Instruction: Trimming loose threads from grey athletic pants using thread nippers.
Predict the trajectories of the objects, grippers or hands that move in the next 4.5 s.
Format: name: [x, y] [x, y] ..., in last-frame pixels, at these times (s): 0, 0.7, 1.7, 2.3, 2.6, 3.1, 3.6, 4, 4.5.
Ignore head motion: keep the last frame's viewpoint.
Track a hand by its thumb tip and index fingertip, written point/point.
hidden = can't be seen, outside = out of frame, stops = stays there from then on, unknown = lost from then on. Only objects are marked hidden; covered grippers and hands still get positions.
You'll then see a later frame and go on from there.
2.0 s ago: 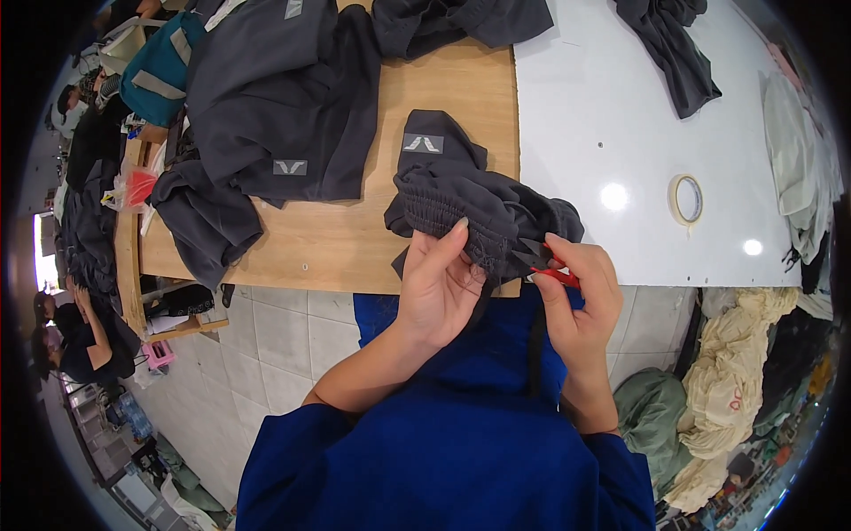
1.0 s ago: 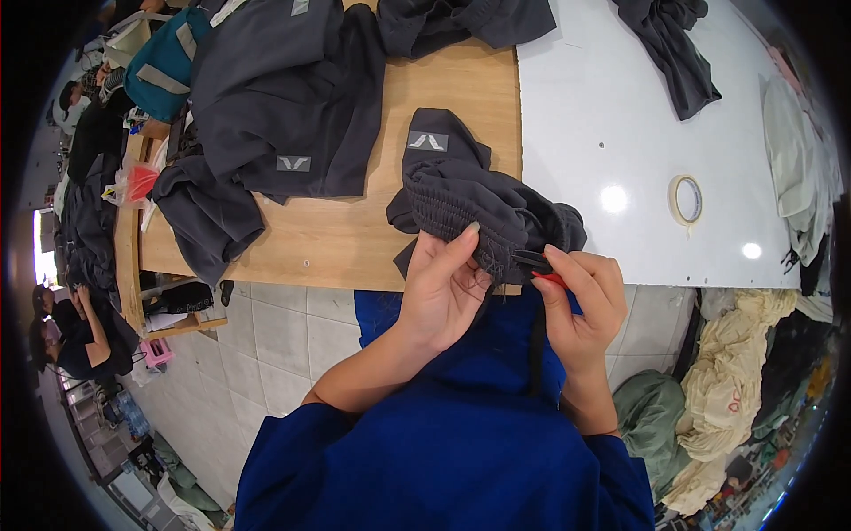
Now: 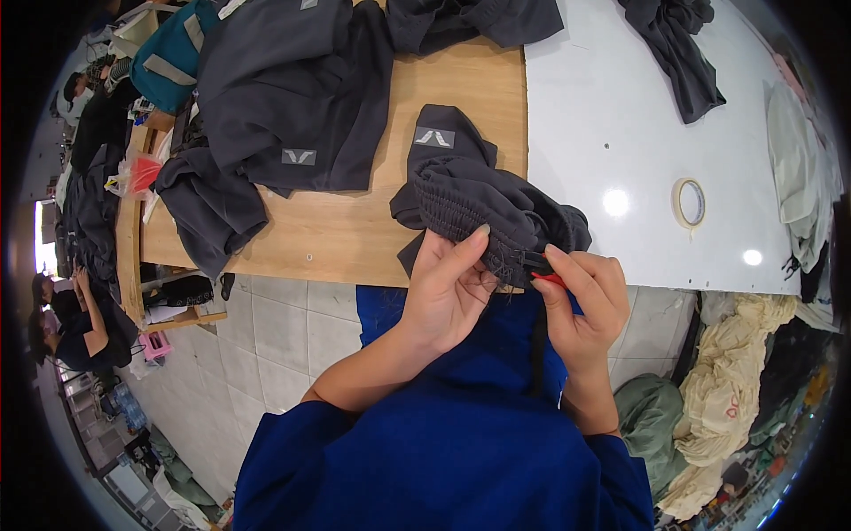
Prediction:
red-handled thread nippers: [545, 269] [552, 268] [550, 271] [551, 269] [557, 271] [547, 327] [505, 383] [557, 269] [552, 275]
left hand: [480, 226]/[492, 193] [481, 230]/[483, 189] [486, 231]/[495, 196] [500, 240]/[495, 202] [492, 235]/[497, 205] [471, 217]/[491, 194] [471, 207]/[477, 184] [472, 209]/[482, 184] [469, 213]/[484, 184]
right hand: [532, 280]/[550, 252] [540, 277]/[559, 249] [535, 279]/[554, 251] [541, 277]/[555, 249] [540, 280]/[563, 246] [507, 301]/[533, 275] [479, 346]/[490, 331] [547, 273]/[566, 240] [535, 282]/[553, 247]

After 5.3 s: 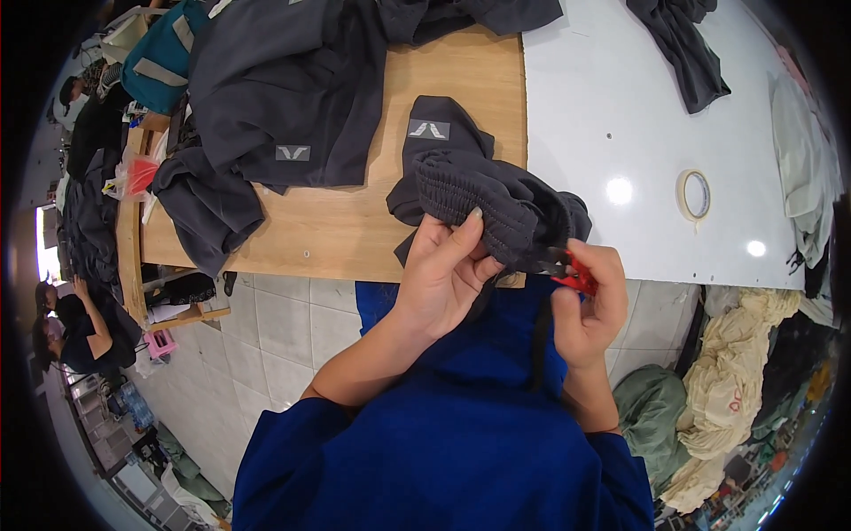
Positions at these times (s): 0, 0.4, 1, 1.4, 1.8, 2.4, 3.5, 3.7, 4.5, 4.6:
red-handled thread nippers: [566, 269] [530, 337] [553, 268] [545, 273] [545, 273] [548, 271] [562, 269] [553, 265] stops
left hand: [470, 212]/[486, 185] [491, 228]/[492, 191] [473, 215]/[488, 184] [478, 219]/[499, 192] [475, 220]/[493, 189] [481, 227]/[491, 192] [460, 202]/[461, 176] [458, 199]/[460, 177] [453, 202]/[471, 172] [454, 203]/[469, 172]
right hand: [534, 285]/[569, 243] [507, 295]/[526, 282] [540, 281]/[562, 239] [530, 284]/[549, 244] [531, 283]/[550, 246] [536, 283]/[554, 246] [534, 280]/[565, 242] [537, 270]/[560, 239] [534, 276]/[559, 245] [533, 277]/[557, 246]

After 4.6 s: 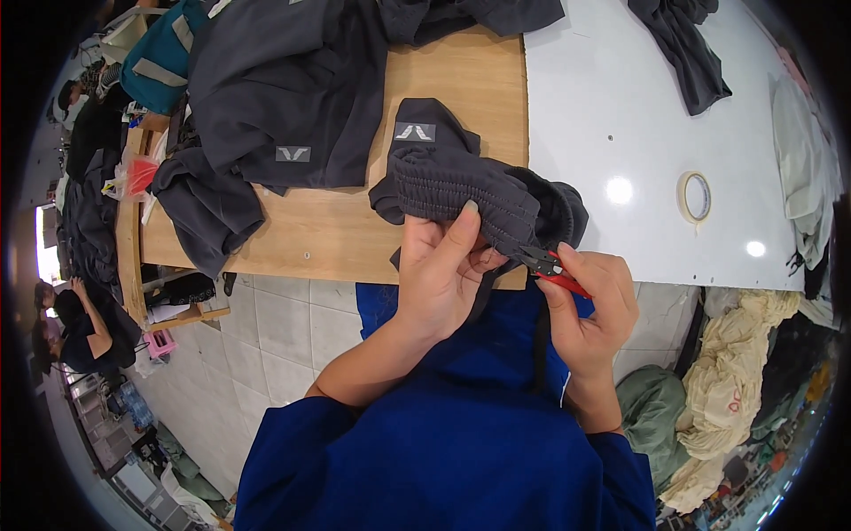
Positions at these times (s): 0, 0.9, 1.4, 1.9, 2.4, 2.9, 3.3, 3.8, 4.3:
red-handled thread nippers: [555, 271] [526, 299] [568, 264] [562, 263] [562, 266] [532, 338] [546, 353] [534, 254] [535, 274]
left hand: [457, 205]/[472, 174] [480, 222]/[486, 195] [482, 228]/[478, 191] [495, 228]/[488, 188] [494, 229]/[489, 191] [463, 208]/[470, 187] [430, 190]/[454, 179] [419, 205]/[456, 208] [462, 228]/[460, 214]
right hand: [535, 280]/[560, 249] [495, 316]/[527, 262] [545, 270]/[572, 242] [540, 269]/[567, 241] [535, 278]/[567, 245] [523, 282]/[526, 263] [492, 308]/[500, 297] [523, 252]/[519, 221] [526, 268]/[521, 239]

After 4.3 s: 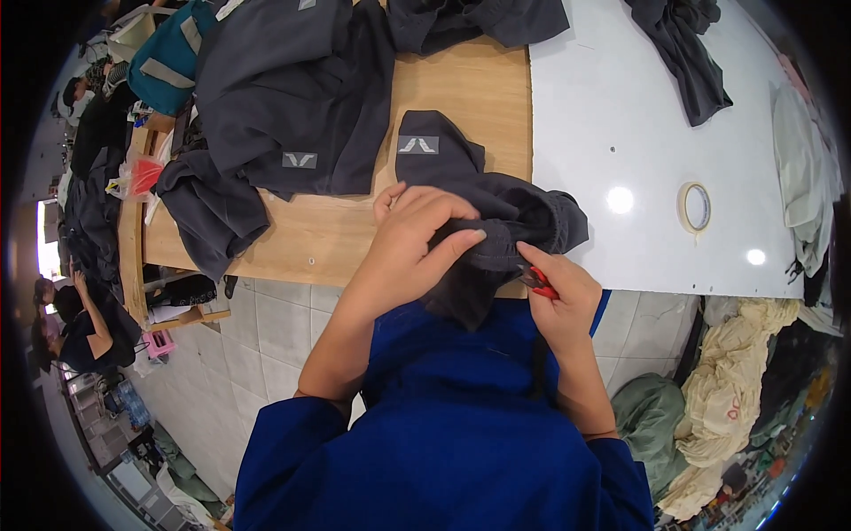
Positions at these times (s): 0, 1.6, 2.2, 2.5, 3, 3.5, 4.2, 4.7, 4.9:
grey athletic shorts: [484, 212] [444, 197] [489, 205] [488, 207] [495, 209] [493, 213] [482, 216] stops
red-handled thread nippers: [537, 281] [603, 255] [554, 272] [545, 281] [558, 271] [549, 284] [548, 276] [616, 269] [577, 274]
left hand: [466, 236]/[464, 222] [517, 237]/[512, 235] [481, 238]/[487, 239] [472, 236]/[479, 240] [501, 281]/[494, 243] [476, 290]/[492, 262] [493, 277]/[496, 257] [480, 271]/[488, 257] [480, 271]/[487, 257]
right hand: [529, 276]/[524, 247] [581, 243]/[572, 237] [517, 257]/[520, 248] [515, 266]/[520, 262] [541, 274]/[538, 247] [535, 287]/[529, 270] [514, 267]/[522, 232] [595, 261]/[576, 273] [570, 280]/[564, 255]

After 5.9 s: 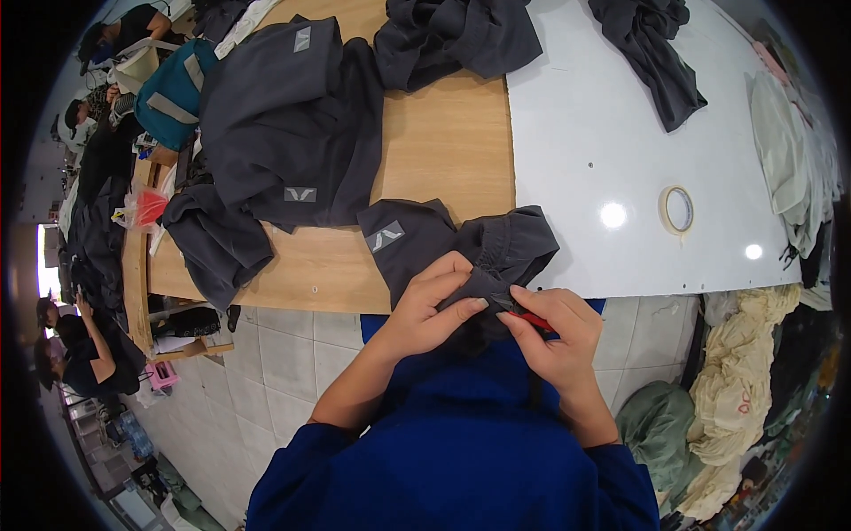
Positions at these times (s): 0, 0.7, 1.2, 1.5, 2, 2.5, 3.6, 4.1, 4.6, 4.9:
grey athletic shorts: [468, 248] [467, 250] [467, 250] [469, 249] [473, 248] [472, 250] [470, 260] [471, 264] [474, 276] [474, 275]
red-handled thread nippers: [527, 316] [527, 317] [522, 316] [523, 315] [538, 314] [637, 269] [522, 314] [542, 305] [582, 278] [639, 281]
left hand: [482, 306]/[480, 294] [476, 305]/[479, 294] [476, 306]/[484, 297] [476, 307]/[486, 298] [486, 320]/[480, 311] [480, 308]/[491, 298] [480, 315]/[490, 304] [483, 332]/[493, 318] [463, 317]/[487, 330] [455, 310]/[478, 324]
right hand: [506, 314]/[517, 293] [512, 320]/[523, 295] [511, 324]/[519, 298] [511, 323]/[516, 300] [501, 309]/[505, 283] [619, 259]/[601, 273] [508, 325]/[511, 286] [513, 325]/[516, 289] [554, 270]/[552, 269] [611, 278]/[604, 276]

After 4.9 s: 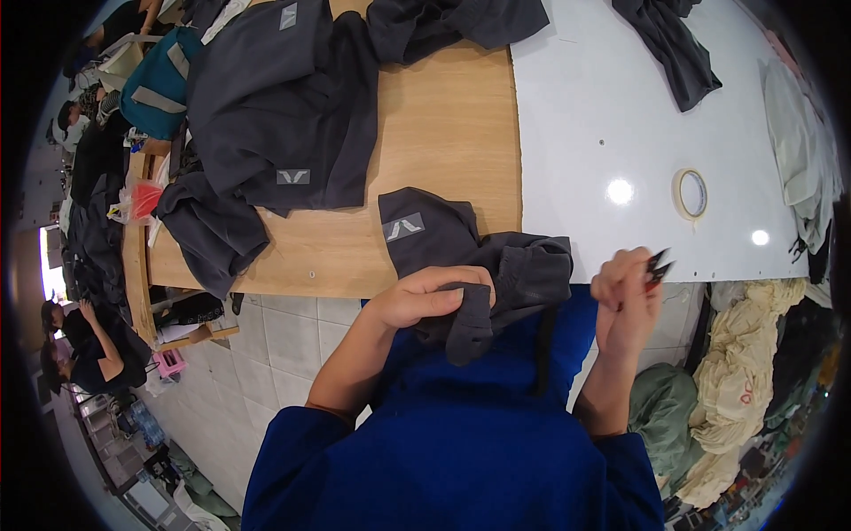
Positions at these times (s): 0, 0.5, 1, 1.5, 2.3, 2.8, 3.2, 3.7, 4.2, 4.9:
grey athletic shorts: [476, 262] [475, 257] [475, 257] [475, 258] [477, 269] [462, 265] [440, 245] [449, 126] [501, 87] [502, 124]
red-handled thread nippers: [653, 272] [539, 316] [529, 319] [553, 308] [678, 270] [686, 252] [552, 248] [692, 144] hidden [659, 200]
left hand: [456, 300]/[481, 314] [477, 305]/[500, 302] [483, 311]/[504, 305] [480, 313]/[499, 312] [432, 290]/[456, 292] [384, 256]/[422, 241] [344, 187]/[370, 175] [242, 78]/[258, 64] unknown
right hand: [623, 268]/[615, 264] [516, 322]/[526, 295] [509, 319]/[521, 297] [519, 317]/[536, 282] [660, 257]/[650, 265] [658, 247]/[711, 232] [532, 257]/[546, 219] [659, 129]/[666, 110] [789, 105]/[776, 84] [645, 188]/[637, 179]

